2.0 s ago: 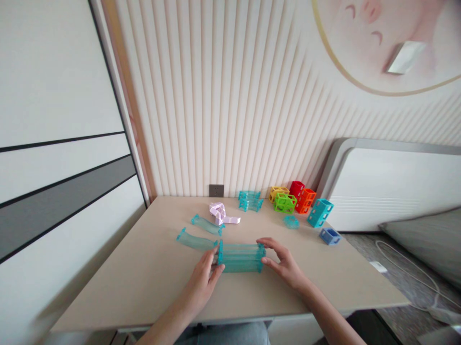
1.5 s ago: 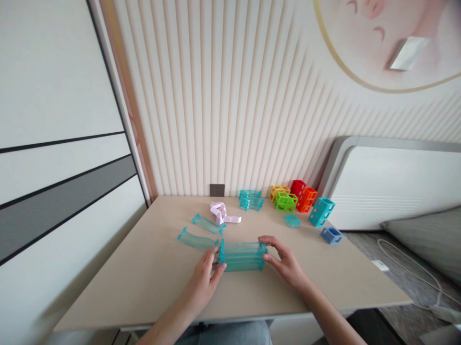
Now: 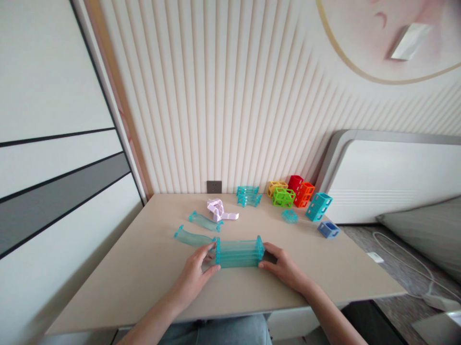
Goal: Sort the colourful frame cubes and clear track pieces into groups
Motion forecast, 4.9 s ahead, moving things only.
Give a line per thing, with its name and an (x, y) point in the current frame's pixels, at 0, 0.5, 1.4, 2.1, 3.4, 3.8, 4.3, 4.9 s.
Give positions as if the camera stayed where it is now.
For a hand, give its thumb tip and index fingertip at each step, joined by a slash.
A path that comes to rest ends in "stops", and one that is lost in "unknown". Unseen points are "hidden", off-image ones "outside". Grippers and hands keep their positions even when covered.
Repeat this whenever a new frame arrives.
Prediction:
stack of straight clear teal track pieces: (238, 252) (238, 252) (238, 255) (255, 234) (253, 209) stops
lilac and white snake puzzle: (218, 211) (218, 211) (218, 211) (218, 211) (206, 202) (193, 198) (190, 201) (190, 201)
left hand: (216, 263)/(216, 244) (217, 265)/(217, 246) (210, 275)/(213, 255) (235, 259)/(233, 233) (212, 204)/(211, 210) (201, 197)/(200, 203) (182, 218)/(186, 213) (182, 223)/(184, 221)
right hand: (258, 264)/(254, 250) (257, 265)/(252, 254) (260, 266)/(256, 256) (272, 243)/(268, 246) (270, 221)/(269, 223) (267, 219)/(267, 221) (267, 220)/(268, 222) (268, 219)/(269, 224)

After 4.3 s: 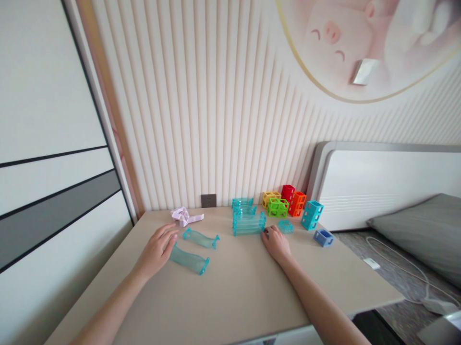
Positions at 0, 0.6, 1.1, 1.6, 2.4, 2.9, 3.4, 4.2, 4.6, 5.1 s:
wavy clear teal track piece: (188, 260) (188, 260) (188, 261) (188, 262) (194, 266) (204, 256) (212, 246) stops
wavy clear teal track piece: (201, 239) (201, 239) (201, 239) (201, 239) (201, 239) (211, 234) (217, 229) (215, 236) stops
left hand: (175, 237)/(179, 231) (175, 243)/(177, 240) (178, 245)/(180, 242) (178, 249)/(180, 240) (184, 266)/(186, 245) (193, 261)/(190, 249) (203, 252)/(198, 226) (199, 242)/(199, 232) (200, 244)/(199, 233) (199, 248)/(198, 235)
right hand: (263, 232)/(264, 234) (264, 232)/(266, 237) (263, 231)/(265, 235) (263, 229)/(264, 233) (226, 245)/(222, 242) (221, 238)/(216, 236) (236, 223)/(231, 232) (227, 236)/(228, 232) (226, 242)/(228, 235) (228, 242)/(227, 227)

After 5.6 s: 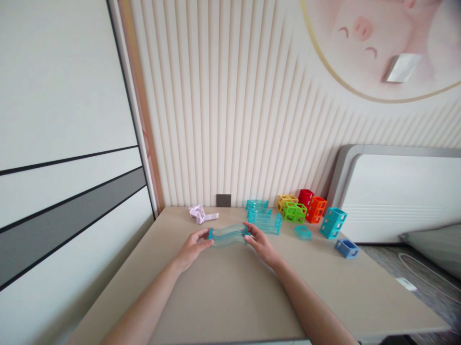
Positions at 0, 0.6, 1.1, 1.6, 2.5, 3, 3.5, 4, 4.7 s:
wavy clear teal track piece: (228, 239) (227, 240) (228, 241) (246, 241) (268, 246) (263, 246) (264, 245) (269, 243) (270, 244)
wavy clear teal track piece: (228, 232) (227, 233) (228, 233) (246, 235) (268, 241) (264, 240) (264, 240) (269, 238) (270, 239)
lilac and white snake puzzle: (201, 214) (201, 214) (201, 214) (201, 214) (202, 215) (200, 214) (203, 220) (205, 220) (216, 221)
left hand: (213, 240)/(214, 231) (208, 235)/(210, 230) (209, 239)/(211, 233) (210, 236)/(213, 234) (201, 215)/(197, 209) (198, 215)/(192, 207) (202, 222)/(195, 213) (204, 223)/(198, 214) (210, 231)/(208, 217)
right hand: (245, 236)/(242, 223) (246, 233)/(240, 224) (245, 239)/(243, 222) (262, 243)/(259, 227) (282, 249)/(279, 235) (277, 247)/(269, 235) (261, 248)/(256, 237) (270, 247)/(262, 238) (230, 227)/(230, 215)

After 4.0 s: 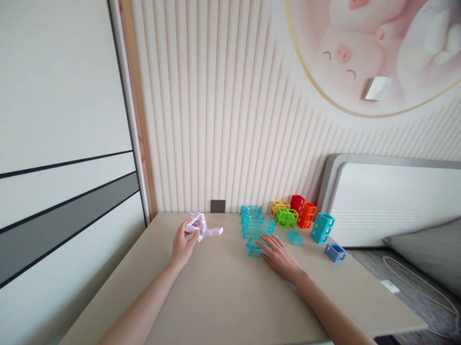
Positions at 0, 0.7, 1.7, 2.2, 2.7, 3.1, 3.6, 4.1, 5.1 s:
lilac and white snake puzzle: (200, 226) (210, 226) (223, 251) (217, 256) (215, 248) (219, 245) (215, 239) (225, 238) (230, 239)
left hand: (198, 229)/(192, 220) (205, 237)/(203, 223) (207, 244)/(210, 233) (206, 245)/(210, 238) (207, 245)/(207, 243) (210, 248)/(208, 247) (205, 242)/(207, 237) (210, 250)/(213, 240) (210, 247)/(213, 255)
right hand: (264, 252)/(256, 243) (225, 233)/(225, 220) (222, 242)/(217, 249) (216, 249)/(215, 242) (220, 249)/(219, 233) (224, 246)/(216, 239) (226, 244)/(219, 230) (223, 240)/(217, 236) (223, 245)/(225, 229)

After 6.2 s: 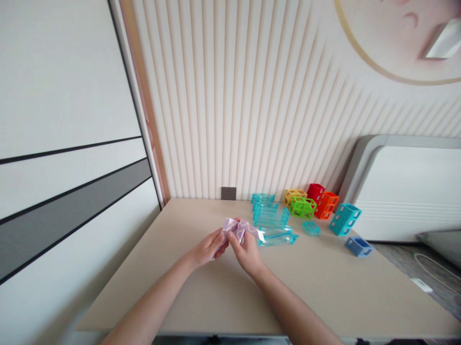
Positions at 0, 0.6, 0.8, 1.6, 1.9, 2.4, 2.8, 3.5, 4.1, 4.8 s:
lilac and white snake puzzle: (235, 230) (233, 229) (229, 231) (225, 228) (225, 232) (219, 245) (225, 235) (231, 235) (230, 226) (223, 233)
left hand: (224, 235)/(230, 241) (218, 235)/(217, 235) (215, 238)/(212, 233) (216, 229)/(219, 223) (220, 232)/(225, 226) (216, 237)/(224, 231) (221, 234)/(217, 232) (221, 237)/(221, 235) (215, 230)/(216, 227) (206, 225)/(213, 223)
right hand: (230, 231)/(229, 229) (229, 232)/(232, 240) (228, 235)/(231, 243) (230, 233)/(230, 241) (228, 241)/(226, 227) (236, 241)/(224, 224) (231, 243)/(226, 221) (239, 241)/(232, 238) (239, 225)/(239, 218) (236, 233)/(232, 239)

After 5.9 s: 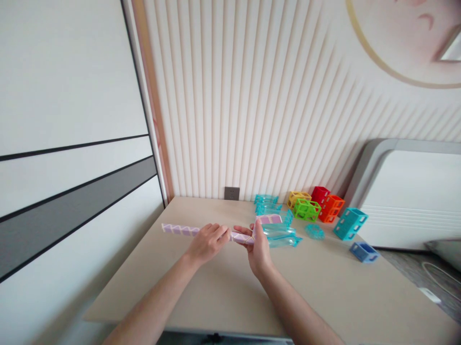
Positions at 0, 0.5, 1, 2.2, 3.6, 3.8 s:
lilac and white snake puzzle: (232, 236) (229, 233) (227, 234) (218, 225) (213, 225) (221, 229)
left hand: (226, 234)/(230, 232) (221, 232)/(225, 227) (222, 234)/(226, 229) (214, 223)/(220, 222) (211, 223)/(220, 220) (215, 227)/(225, 222)
right hand: (257, 219)/(251, 228) (252, 221)/(247, 225) (251, 219)/(252, 234) (252, 220)/(253, 229) (260, 216)/(259, 216) (270, 218)/(268, 216)

